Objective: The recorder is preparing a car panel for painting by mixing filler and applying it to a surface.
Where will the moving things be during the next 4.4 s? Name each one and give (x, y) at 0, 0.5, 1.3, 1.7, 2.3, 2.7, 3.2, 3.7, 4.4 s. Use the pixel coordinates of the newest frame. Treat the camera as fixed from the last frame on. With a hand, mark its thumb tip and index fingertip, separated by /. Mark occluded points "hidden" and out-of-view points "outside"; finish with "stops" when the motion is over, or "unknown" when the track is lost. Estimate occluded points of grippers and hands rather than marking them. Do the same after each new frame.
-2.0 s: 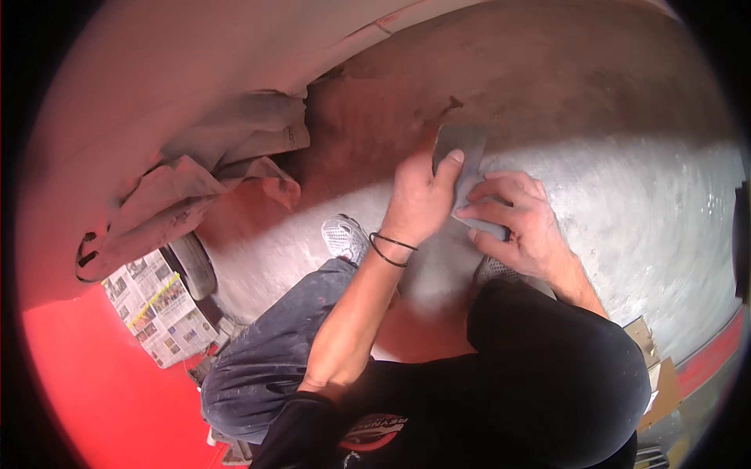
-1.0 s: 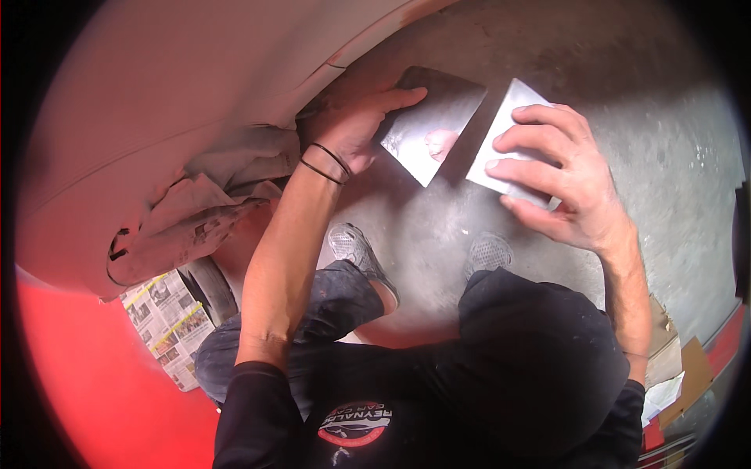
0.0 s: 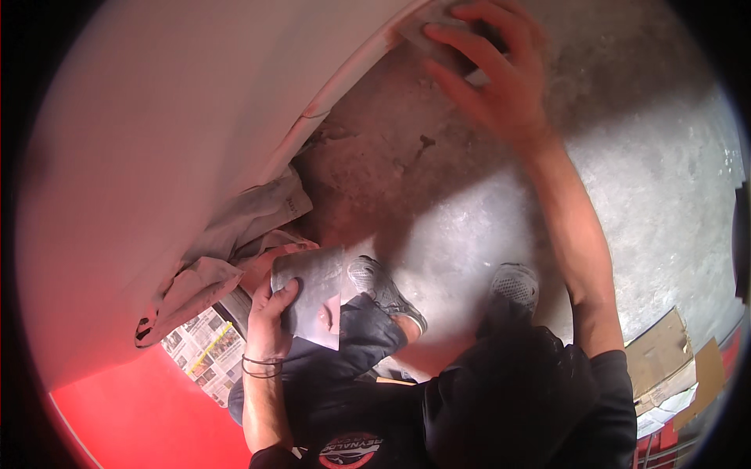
large metal filler spreader plate: (311, 293) (313, 284) (331, 277) (330, 275) (334, 279) (340, 264) (439, 149) (192, 371) (188, 345)
small metal filler spreader: (446, 38) (467, 39) (469, 40) (498, 14) (534, 7) (456, 55) (481, 226) (584, 87) (465, 34)
left hand: (291, 285)/(291, 257) (294, 276)/(292, 248) (313, 265)/(313, 241) (315, 262)/(314, 240) (318, 267)/(316, 243) (323, 249)/(329, 229) (425, 141)/(400, 119) (170, 385)/(153, 349) (161, 357)/(163, 338)
right hand: (440, 62)/(437, 34) (447, 74)/(438, 45) (451, 70)/(443, 47) (483, 45)/(492, 3) (493, 24)/outside (444, 92)/(437, 70) (470, 249)/(463, 223) (634, 99)/(585, 47) (450, 46)/(471, 19)

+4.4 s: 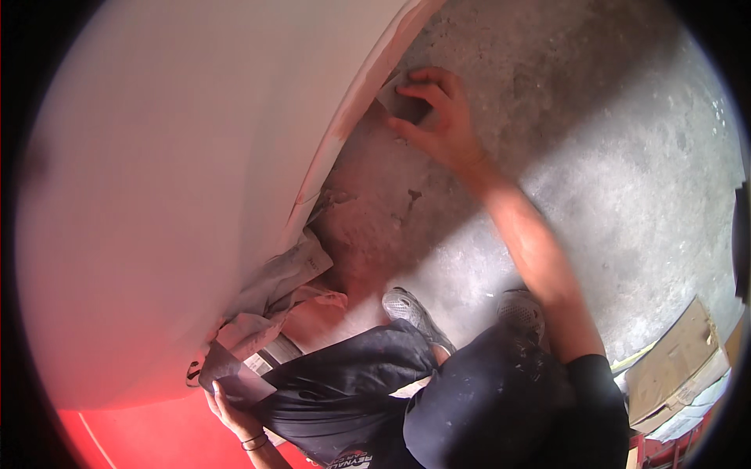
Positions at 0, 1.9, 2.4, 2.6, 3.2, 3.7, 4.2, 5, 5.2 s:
large metal filler spreader plate: (235, 376) (232, 368) (232, 374) (233, 373) (231, 373) (229, 368) (237, 363) (460, 240) (489, 280)
small metal filler spreader: (407, 101) (477, 35) (454, 19) (455, 31) outside (504, 2) (486, 56) (548, 263) (588, 300)
left hand: (212, 385)/(214, 371) (210, 380)/(210, 365) (210, 383)/(209, 368) (212, 382)/(213, 370) (211, 385)/(212, 376) (208, 380)/(207, 366) (216, 375)/(210, 357) (440, 217)/(452, 194) (491, 276)/(503, 234)
right hand: (398, 116)/(408, 86) (465, 71)/(457, 52) (458, 45)/(444, 13) (449, 57)/(440, 41) (489, 19)/outside (490, 23)/outside (478, 74)/(473, 40) (529, 301)/(521, 284) (560, 331)/(560, 316)

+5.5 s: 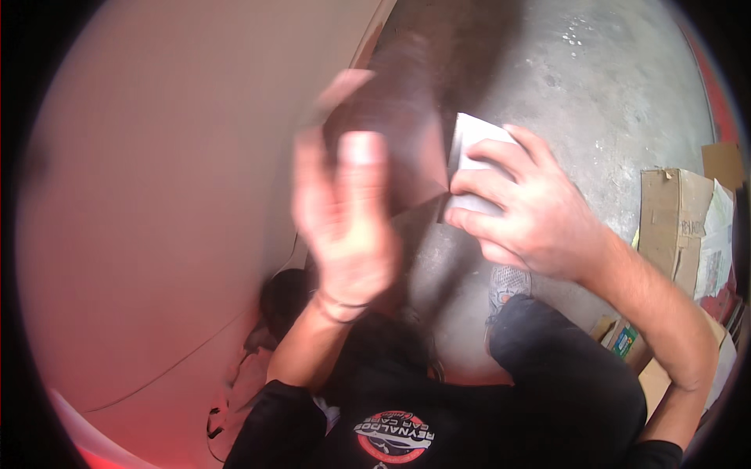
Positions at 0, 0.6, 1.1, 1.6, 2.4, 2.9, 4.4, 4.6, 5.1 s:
large metal filler spreader plate: (393, 147) (294, 302) (287, 295) (288, 291) (291, 296) (306, 265) (279, 319) (288, 308) (290, 302)
small metal filler spreader: (483, 170) (421, 75) (395, 44) (390, 34) (339, 151) (354, 193) (415, 47) (403, 34) (395, 35)
left hand: (363, 157)/(356, 118) (282, 315)/(258, 293) (276, 306)/(254, 288) (280, 301)/(260, 282) (275, 309)/(256, 290) (295, 266)/(273, 245) (260, 324)/(246, 308) (267, 320)/(250, 305) (274, 312)/(251, 296)
right hand: (496, 218)/(466, 199) (430, 65)/(425, 49) (395, 50)/(391, 27) (390, 35)/(386, 19) (340, 170)/(331, 130) (358, 202)/(355, 172) (414, 51)/(418, 31) (401, 39)/(399, 18) (390, 40)/(387, 19)

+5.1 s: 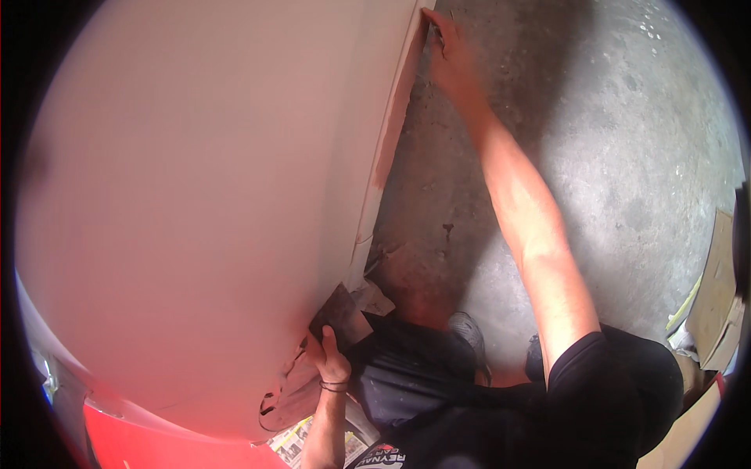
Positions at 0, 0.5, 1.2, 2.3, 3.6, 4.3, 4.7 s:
large metal filler spreader plate: (340, 319) (341, 320) (339, 328) (382, 214) (412, 241) (368, 306) (368, 286)
small metal filler spreader: (440, 33) (443, 32) (402, 145) (395, 265) (497, 174) (456, 53) (442, 99)
left hand: (325, 329)/(305, 312) (326, 329)/(307, 311) (324, 340)/(317, 320) (366, 229)/(404, 217) (379, 244)/(381, 212) (328, 315)/(345, 292) (332, 295)/(346, 270)
right hand: (435, 39)/(427, 14) (442, 39)/(429, 10) (402, 162)/(392, 125) (402, 308)/(374, 294) (498, 170)/(490, 164) (448, 46)/(448, 45) (445, 107)/(443, 100)

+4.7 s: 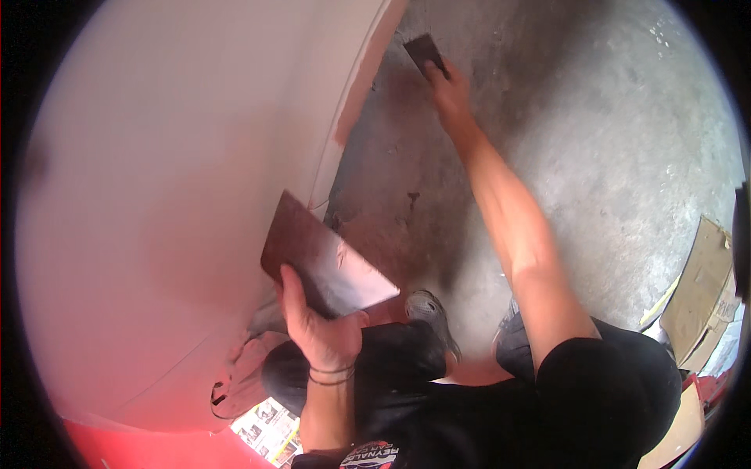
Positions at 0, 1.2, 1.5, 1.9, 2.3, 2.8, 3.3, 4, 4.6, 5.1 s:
large metal filler spreader plate: (320, 261) (323, 247) (317, 280) (330, 252) (351, 165) (311, 222) (301, 262) (309, 255) (300, 255) (296, 258)
small metal filler spreader: (425, 56) (455, 26) (434, 33) (423, 89) (441, 178) (448, 54) (422, 95) (442, 57) (397, 139) (417, 87)
left hand: (277, 273)/(295, 242) (284, 249)/(301, 216) (279, 285)/(298, 255) (288, 259)/(307, 228) (313, 172)/(323, 149) (270, 233)/(284, 194) (259, 275)/(272, 237) (255, 277)/(270, 241) (258, 268)/(272, 231) (249, 273)/(261, 236)
right hand: (427, 65)/(425, 57) (466, 33)/(462, 26) (439, 26)/(435, 15) (425, 104)/(421, 87) (465, 187)/(444, 160) (450, 66)/(449, 51) (412, 107)/(413, 95) (429, 62)/(430, 48) (401, 142)/(393, 125) (417, 99)/(416, 79)

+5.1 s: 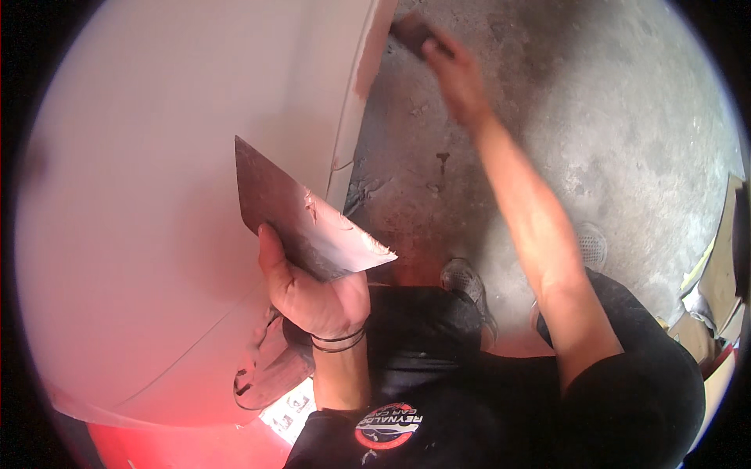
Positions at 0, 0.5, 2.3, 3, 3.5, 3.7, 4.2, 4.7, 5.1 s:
large metal filler spreader plate: (303, 218) (311, 172) (459, 104) (543, 97) (637, 189) (535, 141) (466, 246) (408, 249) (448, 233)
small metal filler spreader: (419, 36) (424, 107) (529, 160) (498, 128) (382, 127) (340, 139) (351, 107) (381, 21) (393, 57)
left hand: (251, 240)/(262, 197) (260, 191)/(273, 158) (447, 86)/(434, 30) (510, 41)/(515, 7) (608, 146)/(626, 128) (511, 129)/(546, 112) (414, 224)/(485, 174) (362, 228)/(407, 148) (405, 205)/(450, 133)
right hand: (421, 48)/(416, 30) (438, 123)/(425, 97) (565, 202)/(497, 157) (556, 140)/(534, 112) (385, 137)/(384, 104) (346, 154)/(334, 133) (341, 131)/(338, 108) (369, 29)/(372, 7) (383, 66)/(382, 40)

